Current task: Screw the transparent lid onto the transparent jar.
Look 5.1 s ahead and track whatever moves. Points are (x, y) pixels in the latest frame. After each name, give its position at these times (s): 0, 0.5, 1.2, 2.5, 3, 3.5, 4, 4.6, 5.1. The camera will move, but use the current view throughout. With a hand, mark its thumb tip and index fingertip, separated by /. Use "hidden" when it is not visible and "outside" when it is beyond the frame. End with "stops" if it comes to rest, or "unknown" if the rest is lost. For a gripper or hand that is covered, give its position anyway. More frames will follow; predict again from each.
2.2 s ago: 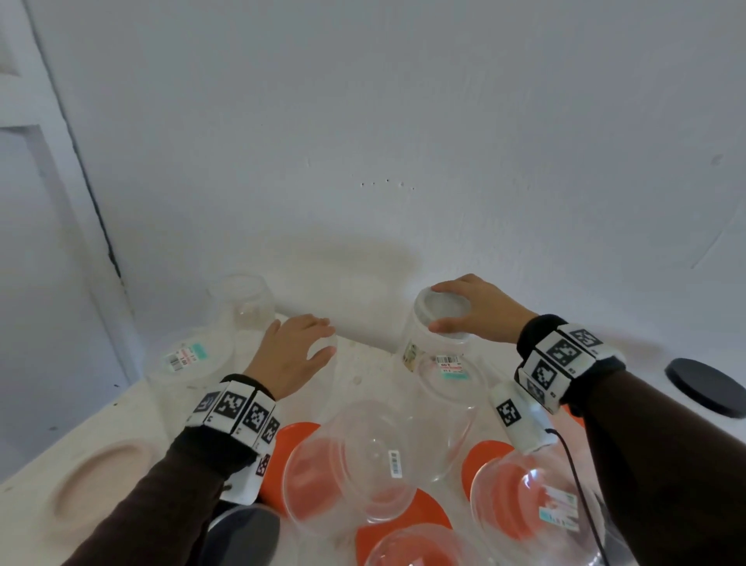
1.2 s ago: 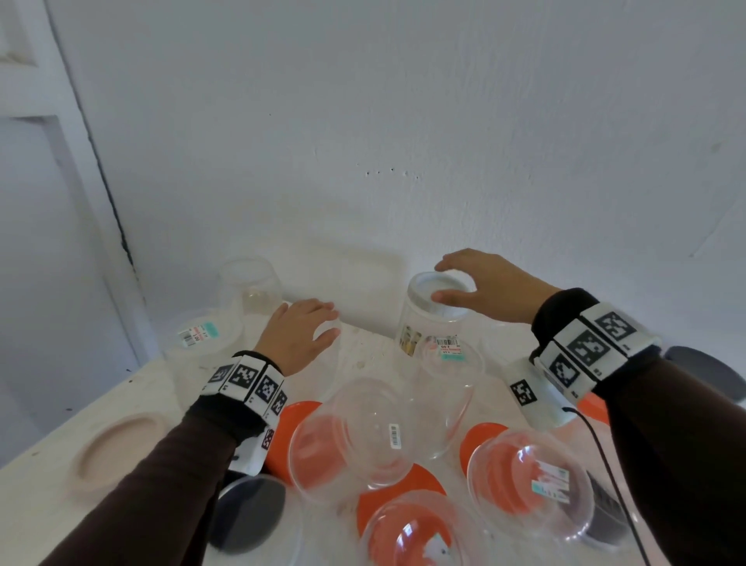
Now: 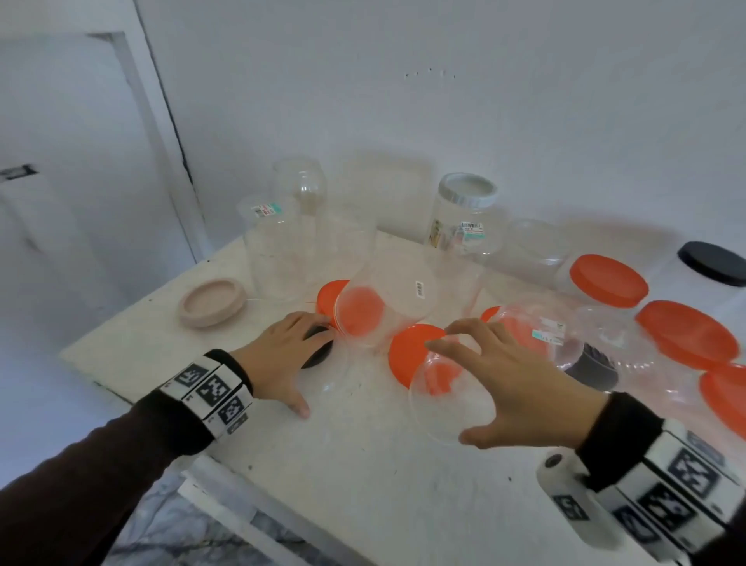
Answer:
transparent lid: (321, 368) (320, 364) (305, 345) (542, 287) (655, 341) (686, 415) (718, 481) (712, 480) (663, 465)
transparent jar with barcode sticker: (387, 296) (387, 296) (378, 294) (661, 327) (710, 428) (703, 477) (728, 526) (723, 529) (708, 542)
round transparent jar: (452, 392) (514, 425) hidden (572, 442) stops
left hand: (312, 417)/(337, 331) (315, 405)/(339, 326) (301, 387)/(317, 309) (649, 378)/(624, 256) outside outside outside outside outside
right hand: (455, 439)/(420, 340) (521, 463)/(477, 365) (362, 308)/(377, 234) (673, 386)/outside (742, 521)/outside outside outside outside outside/(728, 459)

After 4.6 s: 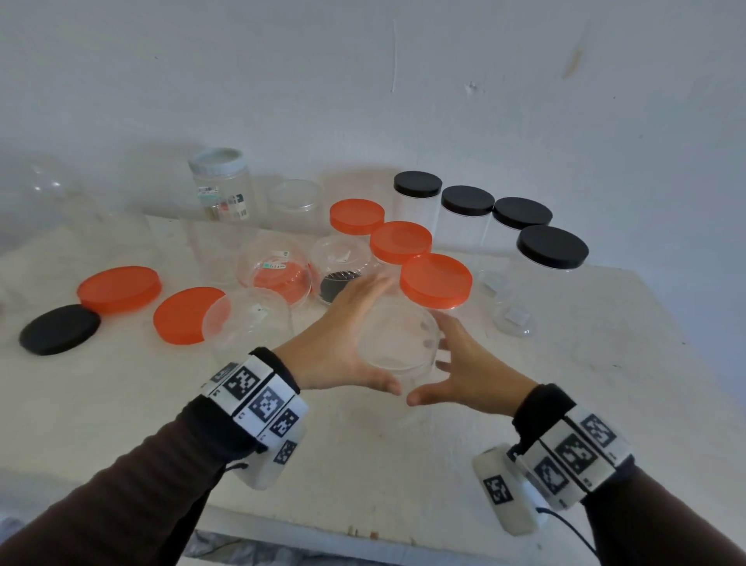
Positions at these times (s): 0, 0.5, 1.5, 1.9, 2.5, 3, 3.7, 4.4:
transparent lid: (397, 337) (381, 343) (382, 345) (379, 340) (379, 337) (375, 251) (310, 161) (279, 166)
transparent jar with barcode sticker: (399, 368) (382, 381) (384, 382) (382, 381) (383, 381) (346, 261) (286, 173) (264, 183)
wide transparent jar with price label: (276, 271) (276, 271) (276, 271) (276, 271) (276, 271) (276, 266) (275, 260) (256, 267)
left hand: (413, 396)/(404, 278) (398, 384)/(383, 306) (392, 384)/(381, 308) (393, 383)/(383, 305) (394, 386)/(382, 304) (312, 279)/(312, 241) (274, 265)/(279, 221) (250, 261)/(251, 232)
right hand: (401, 399)/(414, 307) (395, 379)/(340, 306) (398, 387)/(338, 312) (380, 383)/(342, 309) (379, 380)/(342, 311) (368, 301)/(335, 209) (294, 197)/(316, 127) (268, 200)/(284, 139)

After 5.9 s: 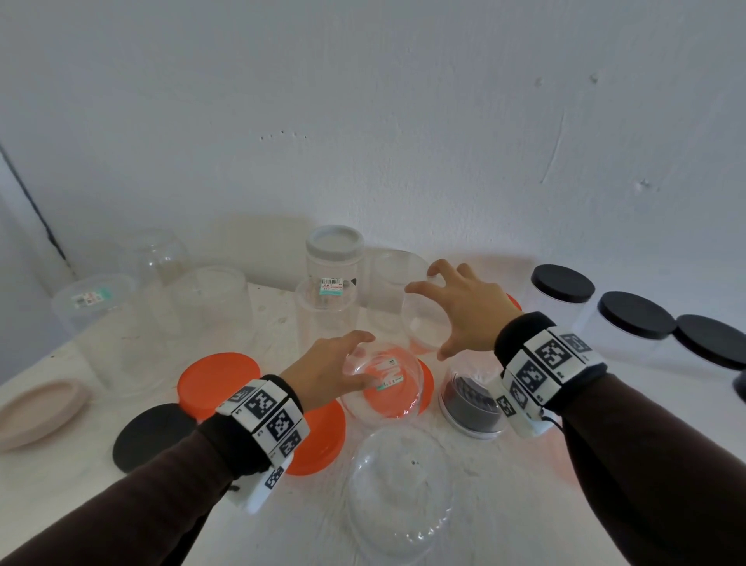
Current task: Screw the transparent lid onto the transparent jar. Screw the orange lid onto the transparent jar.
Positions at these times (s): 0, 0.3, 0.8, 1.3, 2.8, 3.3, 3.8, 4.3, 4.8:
transparent lid: (434, 310) (432, 310) (425, 329) stops
transparent jar with barcode sticker: (429, 333) (427, 333) (421, 362) stops
wide transparent jar with price label: (382, 382) (382, 384) (364, 393) (359, 398) (497, 401) (584, 521) (639, 560) outside outside
large orange lid: (315, 438) (315, 438) (315, 438) (315, 438) (399, 383) (586, 440) (669, 525) outside outside
left hand: (382, 378)/(375, 334) (380, 382)/(374, 337) (361, 378)/(354, 340) (328, 365)/(330, 345) (415, 436)/(408, 313) (617, 518)/(569, 357) outside/(635, 426) outside/(714, 529) outside/(708, 517)
right hand: (435, 358)/(406, 285) (426, 356)/(407, 287) (417, 360)/(405, 305) (398, 352)/(394, 311) (508, 480)/(527, 363) outside/(587, 467) outside/(680, 521) outside/(678, 552) outside/(688, 521)

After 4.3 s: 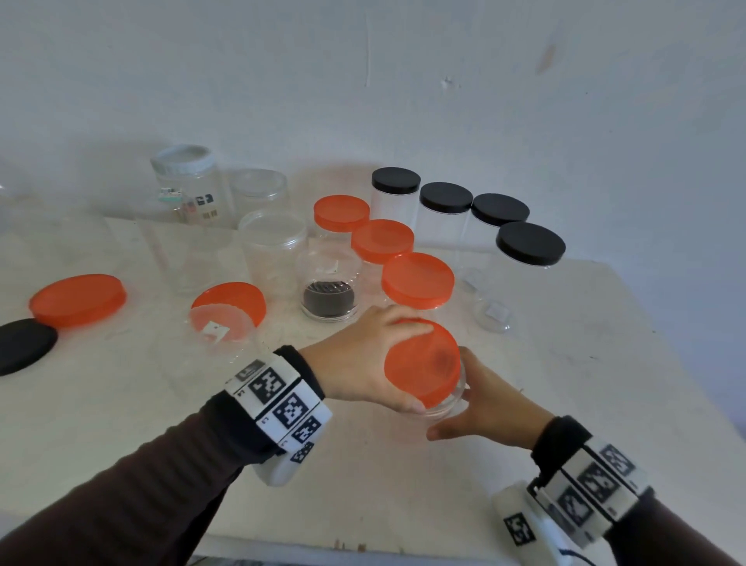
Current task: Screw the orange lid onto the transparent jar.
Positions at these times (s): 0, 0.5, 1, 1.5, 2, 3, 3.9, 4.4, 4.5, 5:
wide transparent jar with price label: (434, 391) (429, 399) (406, 407) (408, 409) (407, 409) (401, 408) (403, 407) (404, 411) (404, 410) (403, 381)
large orange lid: (423, 363) (427, 371) (411, 372) (411, 374) (407, 375) (408, 378) (409, 376) (411, 379) (409, 376) (408, 345)
left hand: (425, 408)/(438, 319) (421, 427)/(437, 314) (402, 424)/(406, 337) (402, 422)/(406, 339) (395, 421)/(403, 341) (397, 421)/(403, 339) (394, 422)/(403, 340) (395, 428)/(409, 340) (396, 430)/(409, 340) (400, 385)/(393, 324)
right hand: (423, 434)/(429, 347) (435, 426)/(437, 325) (425, 418)/(366, 336) (394, 419)/(377, 334) (374, 403)/(386, 333) (413, 430)/(364, 347) (383, 410)/(371, 332) (395, 421)/(369, 337) (397, 420)/(376, 337) (413, 386)/(400, 338)

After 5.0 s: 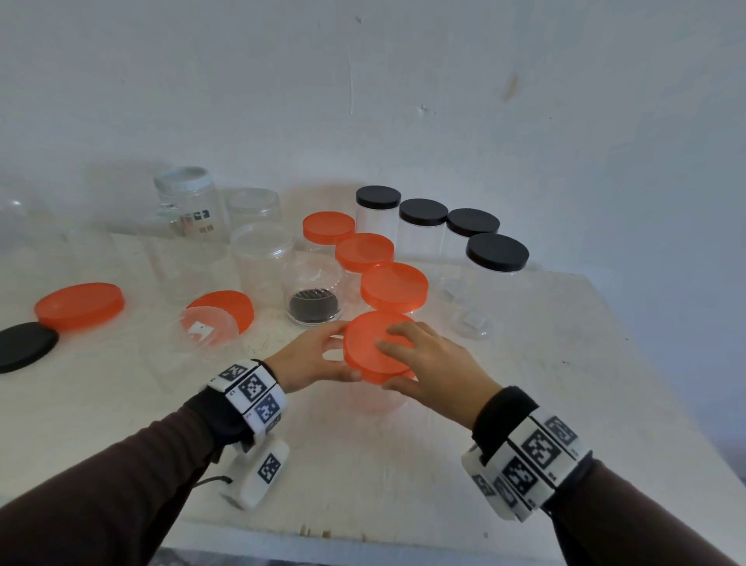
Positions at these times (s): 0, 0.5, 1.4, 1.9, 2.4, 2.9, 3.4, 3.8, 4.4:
wide transparent jar with price label: (379, 382) (383, 370) (399, 369) stops
round transparent jar: (192, 348) (192, 348) (184, 353) (191, 355) (257, 329) (233, 314) (178, 315) (145, 330) (132, 344)
large orange lid: (380, 344) (387, 335) (404, 337) stops
orange lid: (219, 314) (219, 314) (219, 314) (219, 314) (226, 319) (211, 332) (105, 297) (65, 286) (108, 312)
left hand: (370, 380)/(367, 326) (371, 362)/(371, 317) (107, 313)/(115, 312) (119, 318)/(123, 304) (214, 343)/(244, 294) (183, 361)/(228, 308) (73, 331)/(127, 268) (40, 321)/(77, 251) (78, 354)/(131, 282)
right hand: (380, 380)/(372, 337) (379, 364)/(376, 327) (180, 376)/(184, 321) (173, 396)/(144, 317) (242, 361)/(249, 291) (205, 345)/(242, 291) (151, 356)/(200, 287) (114, 360)/(168, 299) (95, 363)/(147, 305)

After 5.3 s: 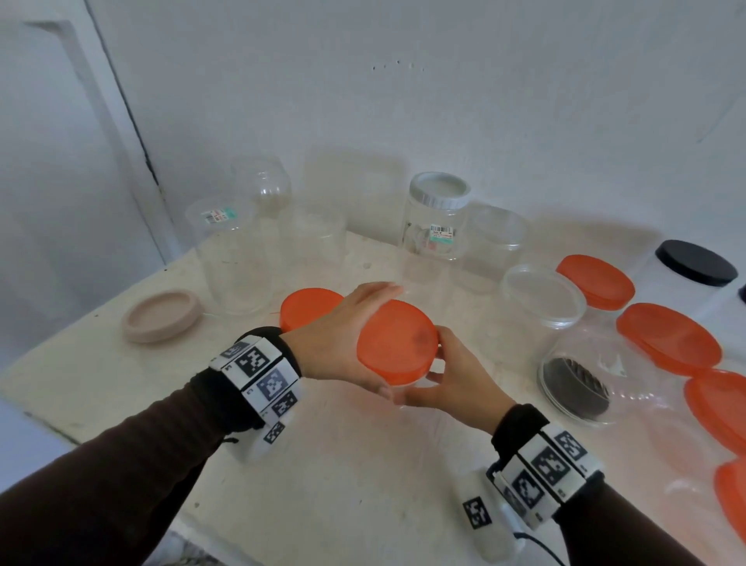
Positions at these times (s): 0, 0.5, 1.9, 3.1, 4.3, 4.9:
round transparent jar: (399, 373) (381, 377) (384, 377) (382, 379) (384, 384) (400, 400)
orange lid: (397, 342) (383, 341) (386, 346) (385, 349) (383, 352) (401, 363)
left hand: (390, 396)/(402, 287) (377, 397)/(386, 313) (373, 383)/(390, 319) (378, 394)/(388, 318) (371, 394)/(389, 321) (380, 410)/(411, 337)
right hand: (390, 398)/(414, 327) (384, 390)/(357, 300) (411, 390)/(341, 322) (398, 391)/(342, 324) (367, 389)/(344, 312) (377, 405)/(376, 317)

